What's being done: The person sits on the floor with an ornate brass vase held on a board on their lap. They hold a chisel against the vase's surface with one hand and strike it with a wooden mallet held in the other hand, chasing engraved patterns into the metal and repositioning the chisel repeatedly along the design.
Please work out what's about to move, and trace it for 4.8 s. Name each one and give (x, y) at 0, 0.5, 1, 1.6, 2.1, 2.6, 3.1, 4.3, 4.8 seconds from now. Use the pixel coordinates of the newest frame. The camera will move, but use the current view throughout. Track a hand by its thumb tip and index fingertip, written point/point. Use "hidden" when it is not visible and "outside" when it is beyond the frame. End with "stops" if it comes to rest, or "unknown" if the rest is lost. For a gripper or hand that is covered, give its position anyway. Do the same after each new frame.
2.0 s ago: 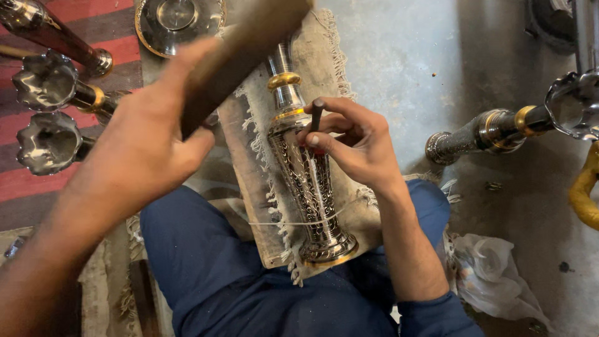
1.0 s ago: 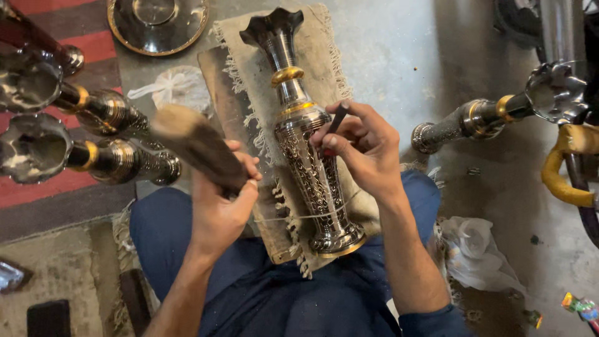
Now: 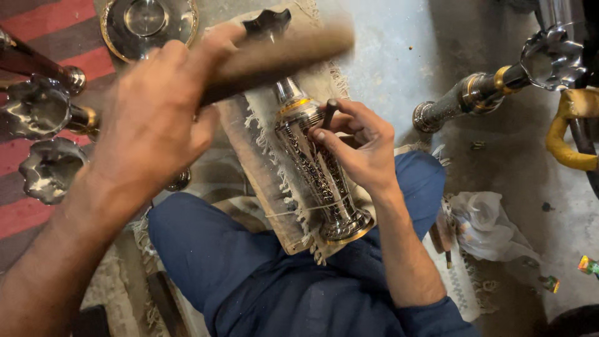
long wooden mallet stick: (217, 82) (219, 107) (213, 102) (217, 98) (214, 92) (199, 98) (219, 160) (215, 111) (198, 118)
left hand: (221, 103)/(240, 35) (213, 131)/(224, 77) (216, 118)/(240, 60) (215, 112)/(240, 55) (213, 115)/(239, 54) (204, 119)/(227, 65) (251, 175)/(235, 144) (207, 139)/(218, 76) (201, 121)/(231, 77)

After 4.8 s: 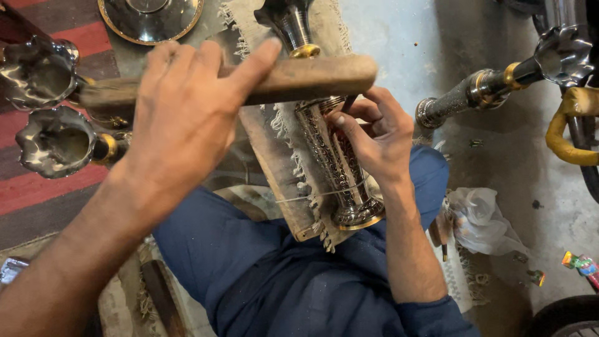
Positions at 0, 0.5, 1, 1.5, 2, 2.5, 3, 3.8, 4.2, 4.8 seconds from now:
long wooden mallet stick: (229, 86) (251, 73) (233, 84) (225, 76) (225, 121) (255, 133) (228, 99) (230, 95) (214, 95) (213, 93)
small dark metal chisel: (345, 108) (346, 105) (345, 106) (345, 106) (371, 108) (345, 115) stops
left hand: (228, 92)/(272, 40) (248, 107)/(260, 31) (225, 88)/(267, 46) (222, 81)/(269, 32) (252, 146)/(233, 101) (266, 164)/(254, 127) (216, 120)/(236, 57) (226, 122)/(229, 49) (213, 101)/(243, 52) (215, 91)/(246, 54)
right hand: (340, 117)/(351, 88) (340, 117)/(351, 83) (339, 118)/(347, 86) (338, 119)/(351, 80) (360, 115)/(377, 88) (340, 122)/(348, 93) (341, 120)/(353, 93) (340, 117)/(352, 89) (340, 118)/(355, 86) (339, 117)/(349, 87)

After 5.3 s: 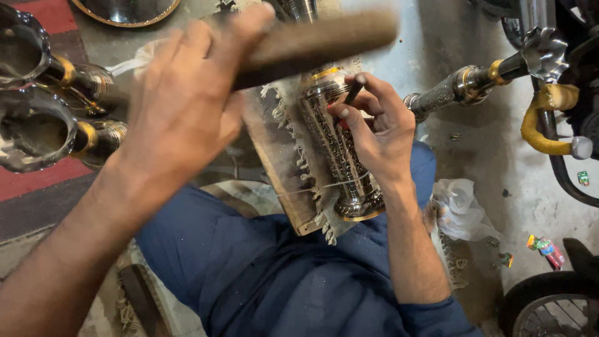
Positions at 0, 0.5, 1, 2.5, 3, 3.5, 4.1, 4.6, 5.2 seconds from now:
long wooden mallet stick: (245, 66) (240, 58) (240, 143) (228, 2) (266, 3) (234, 10) outside (235, 3) outside
small dark metal chisel: (348, 100) (348, 100) (390, 80) (353, 67) (352, 65) (350, 64) (350, 65) (353, 62) (362, 58)
left hand: (237, 93)/(263, 15) (235, 80)/(250, 5) (273, 164)/(254, 119) (249, 19)/outside (240, 31)/outside (233, 34)/outside (248, 29)/outside (221, 23)/outside (209, 12)/outside
right hand: (343, 107)/(355, 77) (341, 110)/(352, 78) (383, 85)/(403, 53) (344, 76)/(361, 44) (343, 75)/(359, 44) (344, 76)/(356, 44) (343, 76)/(352, 44) (346, 74)/(359, 38) (360, 62)/(368, 36)

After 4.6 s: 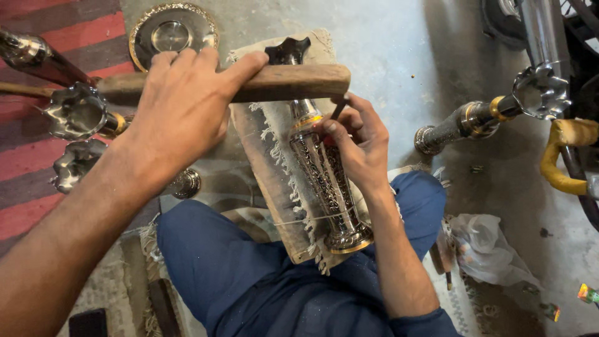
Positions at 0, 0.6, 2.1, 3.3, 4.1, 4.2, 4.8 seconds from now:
long wooden mallet stick: (225, 85) (196, 85) (205, 106) (221, 95) (204, 102) (203, 110) (245, 170)
small dark metal chisel: (335, 114) (345, 110) (330, 120) (329, 118) (331, 114) (347, 109) (322, 125)
left hand: (217, 98)/(257, 51) (206, 93)/(240, 51) (220, 115)/(243, 62) (220, 111)/(236, 54) (218, 108)/(245, 55) (211, 118)/(228, 72) (263, 187)/(250, 163)
right hand: (330, 124)/(339, 94) (342, 113)/(349, 92) (325, 125)/(337, 99) (323, 125)/(333, 99) (326, 121)/(333, 96) (342, 112)/(351, 91) (321, 134)/(320, 100)

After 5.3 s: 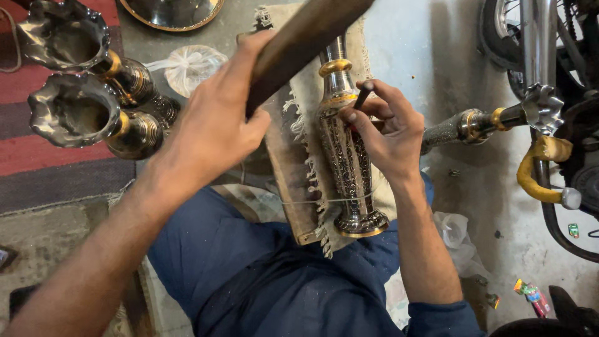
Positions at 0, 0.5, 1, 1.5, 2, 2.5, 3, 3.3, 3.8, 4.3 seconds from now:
long wooden mallet stick: (267, 77) (255, 89) (270, 79) (254, 81) (263, 66) (253, 67) (254, 108) (277, 115) (277, 45) (295, 54)
small dark metal chisel: (358, 104) (357, 105) (356, 104) (355, 104) (356, 105) (355, 101) (386, 103) (373, 111) (368, 112) (371, 107)
left hand: (262, 112)/(270, 40) (246, 108)/(284, 47) (247, 107)/(282, 39) (249, 88)/(285, 34) (253, 87)/(281, 22) (240, 78)/(290, 27) (267, 135)/(259, 94) (283, 143)/(276, 106) (283, 63)/(346, 15) (272, 79)/(314, 20)
right hand: (353, 113)/(363, 82) (351, 113)/(362, 81) (352, 113)/(360, 84) (351, 113)/(363, 78) (352, 115)/(357, 85) (350, 109)/(360, 76) (378, 111)/(398, 80) (366, 117)/(379, 89) (360, 119)/(375, 93) (364, 114)/(379, 90)

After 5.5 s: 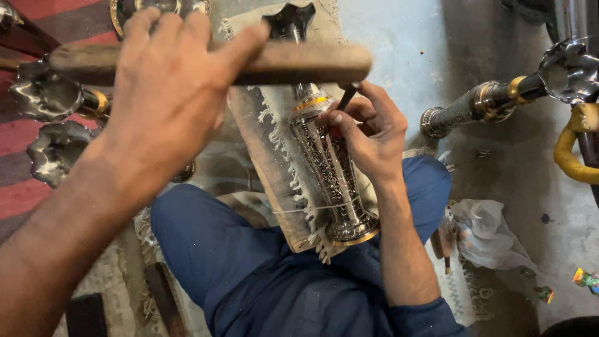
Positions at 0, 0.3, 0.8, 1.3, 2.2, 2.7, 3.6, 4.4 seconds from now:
long wooden mallet stick: (211, 64) (237, 57) (244, 55) (219, 62) (243, 150) (207, 117) (221, 109) (207, 113)
small dark metal chisel: (342, 105) (342, 104) (341, 104) (341, 103) (332, 116) stops
left hand: (223, 82)/(260, 22) (241, 87)/(256, 5) (222, 88)/(264, 21) (215, 79)/(252, 26) (256, 170)/(241, 142) (206, 125)/(231, 76) (224, 134)/(221, 66) (207, 108)/(231, 61)
right hand: (337, 114)/(346, 83) (334, 113)/(343, 83) (334, 114)/(342, 82) (335, 115)/(342, 86) (330, 125)/(333, 95) (329, 124)/(344, 89) (328, 126)/(331, 94) (325, 126)/(329, 93)

